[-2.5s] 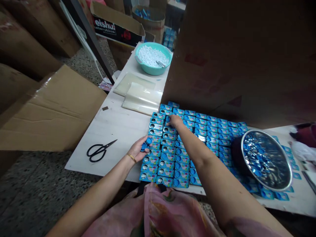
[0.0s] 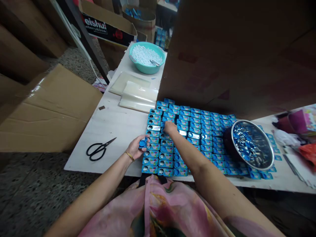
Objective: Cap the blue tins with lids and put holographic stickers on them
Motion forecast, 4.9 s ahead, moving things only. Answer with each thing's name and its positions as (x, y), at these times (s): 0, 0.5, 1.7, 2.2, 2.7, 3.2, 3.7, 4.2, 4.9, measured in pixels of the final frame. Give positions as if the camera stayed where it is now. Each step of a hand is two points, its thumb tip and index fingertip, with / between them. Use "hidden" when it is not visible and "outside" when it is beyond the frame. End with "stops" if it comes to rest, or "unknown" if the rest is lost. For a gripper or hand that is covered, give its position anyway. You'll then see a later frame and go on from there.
handful of round blue lids: (143, 144) (147, 156) (147, 149) (150, 153) (147, 154) (147, 155) (145, 162) stops
left hand: (146, 137)/(149, 137) (153, 144)/(154, 150) (150, 144)/(153, 144) (154, 147)/(156, 146) (153, 149)/(150, 148) (154, 150)/(150, 148) (149, 159)/(151, 156) (151, 160)/(152, 156) (149, 164)/(150, 158)
right hand: (164, 130)/(166, 125) (151, 152)/(149, 145) (163, 137)/(164, 130) (161, 145)/(159, 144) (164, 141)/(166, 135) (161, 143)/(162, 138) (166, 155)/(167, 155) unknown

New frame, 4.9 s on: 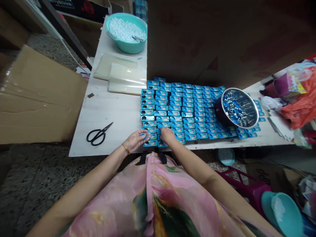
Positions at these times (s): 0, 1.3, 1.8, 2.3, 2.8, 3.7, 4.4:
handful of round blue lids: (143, 136) (145, 141) (141, 145) hidden hidden hidden hidden
left hand: (147, 136)/(147, 132) (147, 137)/(147, 136) (139, 144)/(139, 142) (145, 144)/(141, 143) (144, 145)/(140, 143) (113, 102)/(115, 105) (106, 104)/(108, 104)
right hand: (162, 136)/(161, 131) (159, 142)/(159, 137) (144, 142)/(143, 142) (145, 143)/(146, 136) (145, 143)/(144, 136) (129, 89)/(130, 87) (126, 76)/(129, 71)

